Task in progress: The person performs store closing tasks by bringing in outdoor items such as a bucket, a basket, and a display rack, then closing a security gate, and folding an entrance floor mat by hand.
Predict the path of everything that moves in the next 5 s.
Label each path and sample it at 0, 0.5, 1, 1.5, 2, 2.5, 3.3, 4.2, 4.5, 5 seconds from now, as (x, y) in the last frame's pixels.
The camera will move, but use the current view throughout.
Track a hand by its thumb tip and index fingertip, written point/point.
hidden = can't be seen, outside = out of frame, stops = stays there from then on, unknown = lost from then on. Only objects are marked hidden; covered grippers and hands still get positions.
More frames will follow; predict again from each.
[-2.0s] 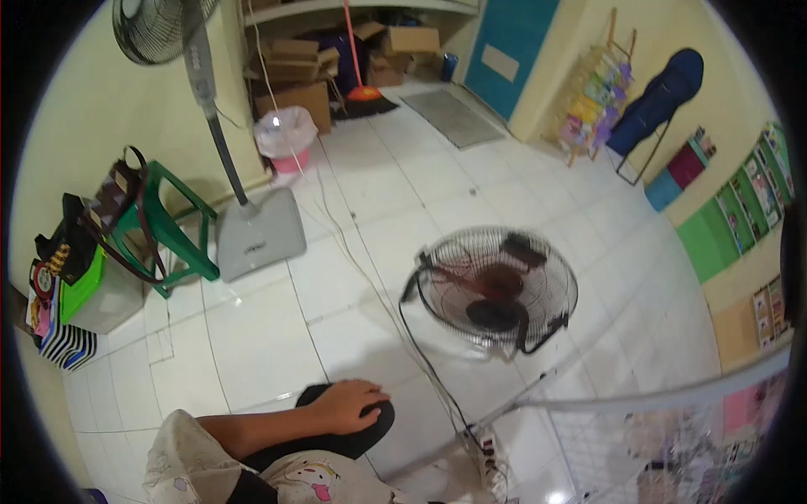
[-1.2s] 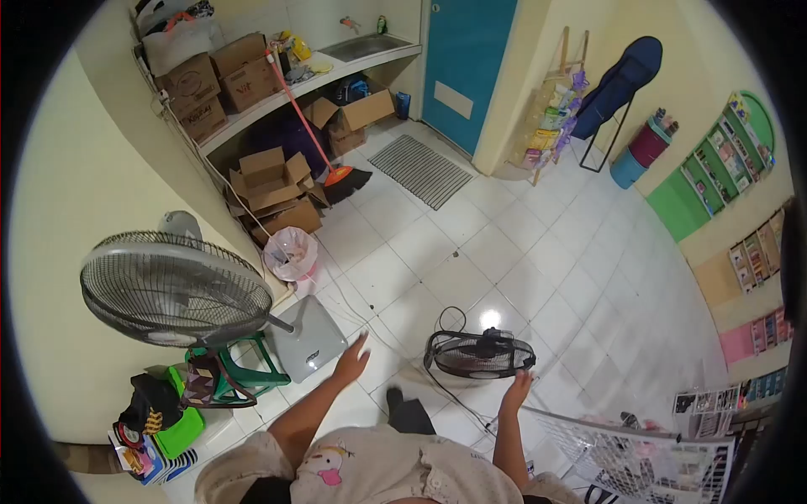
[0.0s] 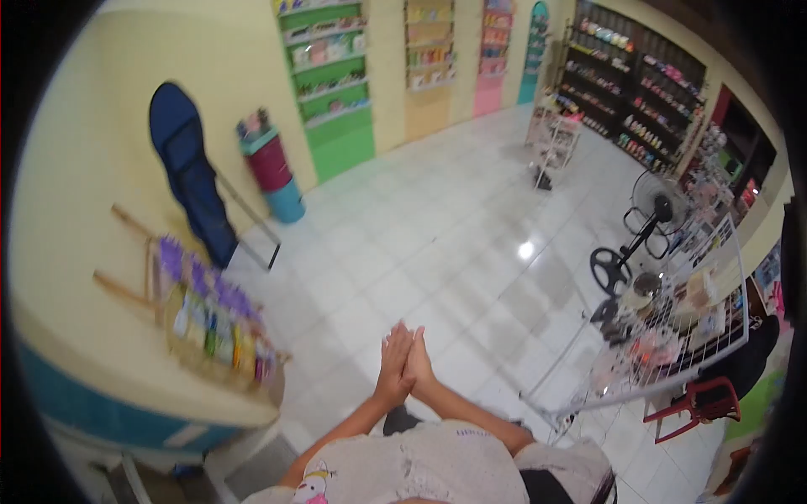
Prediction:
left hand: (417, 354)/(413, 326) (481, 150)/(489, 150) (563, 127)/(567, 139) (589, 115)/(590, 121) (638, 137)/(639, 140) (622, 121)/(622, 123) (660, 144)/(659, 144) (709, 170)/(708, 171) (707, 171)/(706, 172) (729, 188)/(729, 189)
right hand: (421, 324)/(395, 325) (476, 172)/(478, 167) (572, 125)/(574, 128) (601, 108)/(598, 110) (644, 147)/(642, 149) (664, 135)/(662, 137) (692, 146)/(691, 148) (722, 185)/(723, 188) (728, 186)/(731, 188) (741, 210)/(741, 212)

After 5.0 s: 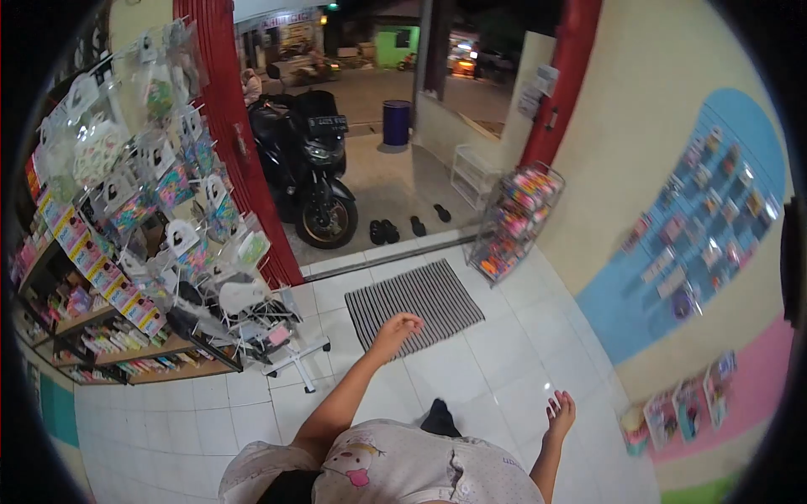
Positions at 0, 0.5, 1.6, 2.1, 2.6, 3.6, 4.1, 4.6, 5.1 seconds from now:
left hand: (409, 323)/(415, 321) (348, 248)/(352, 247) (346, 129)/(345, 131) (327, 123)/(324, 124) (359, 133)/(355, 136) (457, 132)/(458, 135) (457, 114)/(460, 116) (429, 99)/(431, 101) (398, 87)/(399, 88)
right hand: (564, 393)/(563, 388) (485, 195)/(480, 201) (455, 111)/(452, 113) (399, 102)/(397, 105) (344, 113)/(348, 116) (343, 144)/(346, 145) (370, 149)/(372, 149) (436, 136)/(433, 136) (436, 107)/(433, 107)

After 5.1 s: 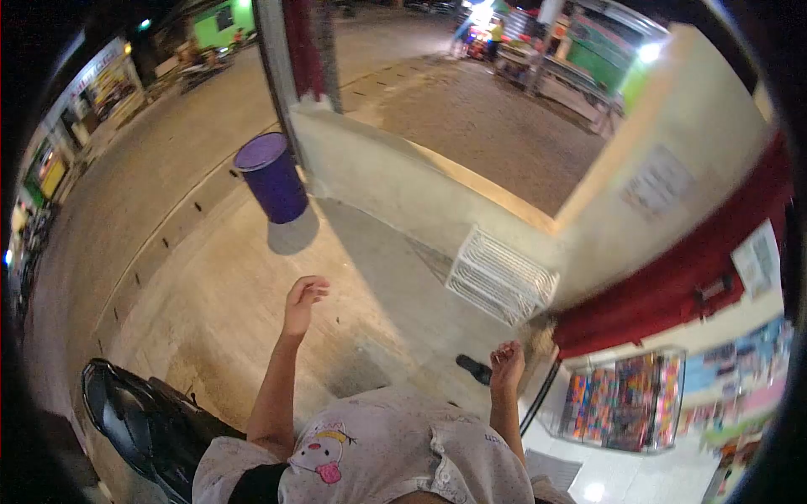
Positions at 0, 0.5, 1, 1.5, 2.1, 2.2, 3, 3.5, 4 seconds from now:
left hand: (317, 287)/(323, 283) (209, 251)/(211, 247) (184, 201)/(186, 201) (227, 132)/(229, 131) (242, 137)/(243, 139) (248, 135)/(248, 138) (276, 139)/(276, 143) (280, 135)/(280, 138) (276, 129)/(273, 131)
right hand: (520, 342)/(511, 348) (362, 179)/(360, 184) (293, 146)/(292, 151) (276, 142)/(274, 149) (270, 165)/(268, 172) (266, 172)/(265, 178) (249, 185)/(248, 183) (245, 177)/(243, 174) (247, 179)/(245, 176)

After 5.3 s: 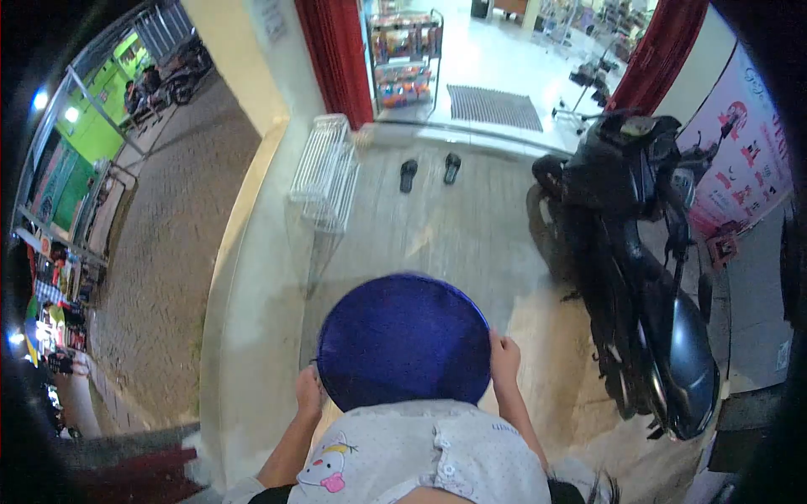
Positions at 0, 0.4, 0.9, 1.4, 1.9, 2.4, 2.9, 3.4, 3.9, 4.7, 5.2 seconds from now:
purple lidded bucket: (403, 344) (460, 219) (477, 128) (510, 92) (515, 65) (537, 57) (532, 37) (522, 16) (510, 7) outside outside
left hand: (312, 366)/(319, 378) (377, 206)/(378, 223) (416, 109)/(414, 119) (460, 74)/(456, 81) (472, 52)/(471, 57) (505, 36)/(502, 41) (503, 20)/(500, 24) (495, 6)/(494, 10) outside/(486, 2) outside outside
right hand: (494, 326)/(495, 348) (542, 228)/(538, 250) (545, 143)/(541, 157) (565, 107)/(564, 115) (561, 75)/(561, 80) (579, 76)/(578, 76) (571, 50)/(568, 53) (557, 23)/(554, 25) (539, 12)/(538, 14) outside outside

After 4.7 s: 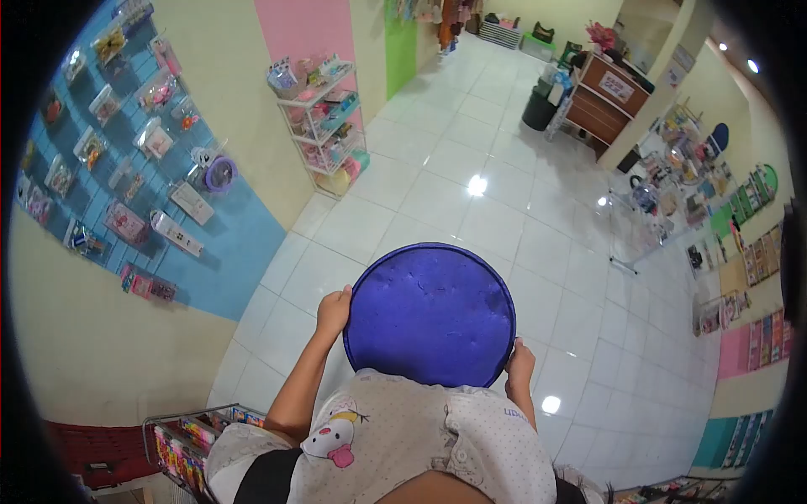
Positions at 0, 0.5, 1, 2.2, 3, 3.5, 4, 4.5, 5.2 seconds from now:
purple lidded bucket: (430, 318) (426, 188) (448, 110) (406, 68) (384, 76) (381, 75) (381, 79) (387, 95) (385, 88)
left hand: (347, 285)/(347, 307) (359, 169)/(358, 187) (398, 99)/(398, 112) (377, 75)/(384, 81) (363, 85)/(370, 91) (359, 85)/(364, 93) (357, 86)/(361, 92) (356, 95)/(358, 99) (360, 99)/(358, 104)
right hand: (520, 336)/(510, 352) (503, 196)/(501, 209) (506, 114)/(505, 121) (424, 54)/(430, 59) (390, 61)/(397, 65) (388, 58)/(395, 62) (391, 63)/(399, 67) (390, 70)/(393, 76) (391, 70)/(391, 79)

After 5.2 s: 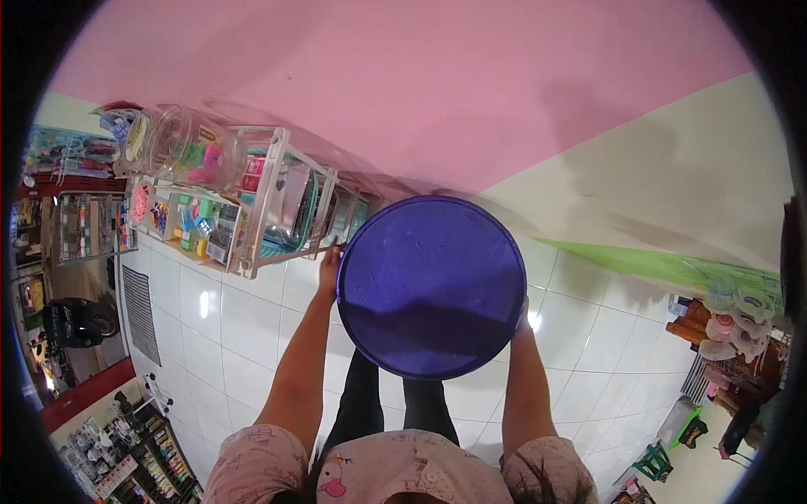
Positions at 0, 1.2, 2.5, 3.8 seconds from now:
left hand: (337, 248)/(340, 240) (271, 440)/(275, 435) (166, 413)/(171, 414) (76, 331)/(77, 330)
right hand: (527, 282)/(507, 280) (475, 382)/(483, 379) (80, 318)/(83, 319) (63, 272)/(65, 272)

